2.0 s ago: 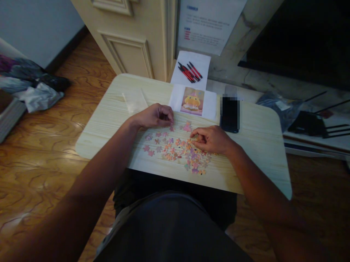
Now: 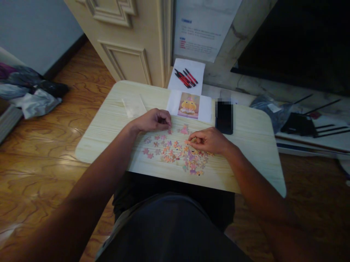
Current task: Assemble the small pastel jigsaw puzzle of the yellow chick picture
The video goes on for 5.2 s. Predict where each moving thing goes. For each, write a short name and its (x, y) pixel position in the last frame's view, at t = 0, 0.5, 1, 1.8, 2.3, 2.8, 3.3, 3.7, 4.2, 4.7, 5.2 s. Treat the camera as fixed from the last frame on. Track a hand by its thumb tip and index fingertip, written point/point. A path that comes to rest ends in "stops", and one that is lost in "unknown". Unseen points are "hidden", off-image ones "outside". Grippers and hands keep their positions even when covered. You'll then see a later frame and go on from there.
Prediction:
small pink jigsaw piece: (188, 141) (188, 145) (190, 154) (202, 169) (197, 165) (211, 145) (211, 151) (212, 154) (211, 152) (196, 142) (185, 135)
left hand: (170, 129)/(170, 128) (167, 131)/(169, 132) (173, 164)/(178, 162) (179, 172)/(185, 167) (178, 172)/(183, 166) (168, 159)/(176, 151) (165, 148)/(168, 138) (163, 147)/(167, 138) (164, 148)/(171, 138) (165, 149)/(171, 140) (166, 149)/(171, 142)
right hand: (191, 144)/(189, 143) (191, 148)/(188, 147) (192, 160)/(188, 157) (203, 172)/(201, 172) (199, 172)/(195, 164) (216, 151)/(208, 146) (213, 155)/(212, 152) (213, 155)/(213, 154) (213, 154)/(213, 154) (197, 146)/(198, 146) (186, 138)/(186, 138)

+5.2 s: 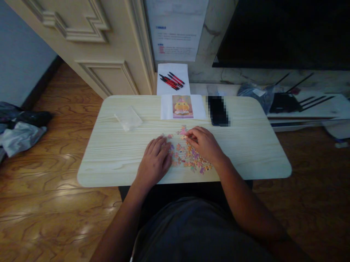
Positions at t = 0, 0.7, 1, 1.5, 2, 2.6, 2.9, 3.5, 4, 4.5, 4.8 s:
small pink jigsaw piece: (185, 136) (185, 136) (189, 140) (193, 146) (191, 148) (187, 144) (185, 137) (184, 135) stops
left hand: (170, 154)/(173, 146) (168, 154)/(173, 143) (168, 154)/(171, 147) (191, 157)/(188, 153) (190, 153)/(188, 151) (184, 146)/(184, 146) (180, 139)/(181, 143) (179, 136)/(179, 141) (179, 135)/(180, 139) (182, 140)/(182, 142) (185, 142)/(186, 141)
right hand: (186, 138)/(186, 138) (187, 139)/(187, 138) (190, 144)/(187, 140) (193, 149)/(195, 146) (191, 149)/(191, 145) (190, 146)/(188, 144) (188, 139)/(186, 138) (186, 138)/(186, 137) (189, 137)/(186, 136) (189, 132)/(187, 131) (185, 130)/(182, 130)

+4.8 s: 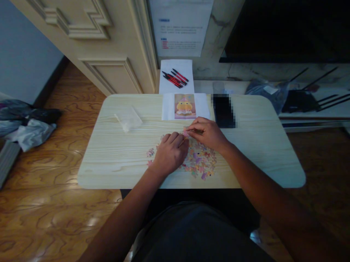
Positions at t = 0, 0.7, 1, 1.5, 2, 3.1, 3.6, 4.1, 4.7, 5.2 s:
left hand: (186, 145)/(188, 144) (188, 146)/(188, 140) (188, 147)/(188, 141) (184, 145)/(189, 138) (173, 135)/(177, 129) (171, 137)/(169, 134) (171, 137)/(169, 136) (171, 137)/(168, 137) (170, 135)/(169, 136) (170, 134)/(169, 135)
right hand: (187, 132)/(184, 132) (186, 133)/(184, 134) (186, 133)/(185, 134) (186, 133)/(184, 133) (187, 141)/(184, 128) (194, 136)/(194, 137) (187, 150)/(189, 150) (187, 154)/(188, 152) (193, 155)/(193, 155) (192, 156)/(193, 155)

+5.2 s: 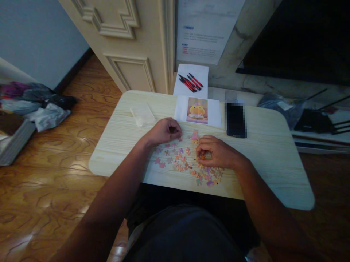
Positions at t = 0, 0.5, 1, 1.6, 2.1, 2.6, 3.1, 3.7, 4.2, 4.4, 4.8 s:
right hand: (199, 159)/(200, 159) (203, 145)/(208, 145) (204, 144)/(205, 140) (203, 145)/(204, 141) (197, 156)/(199, 154) (209, 141)/(208, 141) (212, 143)/(209, 143) (212, 153)/(208, 146) (209, 153)/(205, 148) (207, 154)/(203, 149) (209, 153)/(207, 151)

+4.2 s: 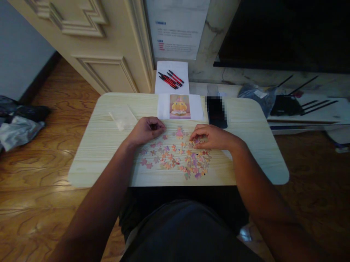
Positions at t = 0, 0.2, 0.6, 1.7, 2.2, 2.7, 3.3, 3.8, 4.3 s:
small lilac jigsaw piece: hidden hidden hidden (139, 148) (139, 148) (139, 148) (139, 148) (141, 140) (142, 140)
left hand: (165, 131)/(164, 131) (165, 131)/(164, 131) (167, 127)/(167, 128) (155, 140)/(158, 134) (159, 140)/(159, 135) (146, 150)/(144, 136) (149, 144)/(143, 135) (147, 145)/(148, 137) (148, 144)/(148, 137)
right hand: (195, 147)/(191, 143) (193, 148)/(189, 144) (194, 147)/(193, 145) (190, 141)/(190, 142) stops

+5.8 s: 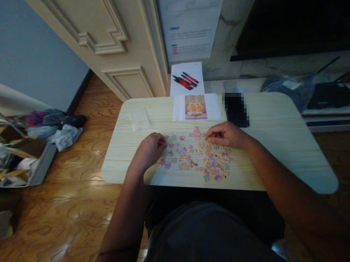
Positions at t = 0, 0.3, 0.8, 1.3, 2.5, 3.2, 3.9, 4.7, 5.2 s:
small lilac jigsaw piece: (165, 143) (166, 143) (166, 144) (167, 146) (212, 141) (205, 135) (205, 136) (204, 136) (206, 142)
left hand: (164, 144)/(164, 144) (163, 145)/(164, 145) (162, 146)/(164, 145) (167, 148)/(164, 149) (208, 140)/(204, 145) (198, 146)/(201, 143) (197, 147)/(202, 141) (196, 146)/(202, 141) (187, 146)/(191, 141)
right hand: (207, 141)/(207, 142) (208, 141)/(207, 142) (208, 141)/(208, 142) (208, 141)/(207, 141) (204, 145)/(203, 139) (205, 138)/(203, 136) (204, 139)/(202, 136) (203, 139)/(201, 138) (205, 145)/(206, 143)

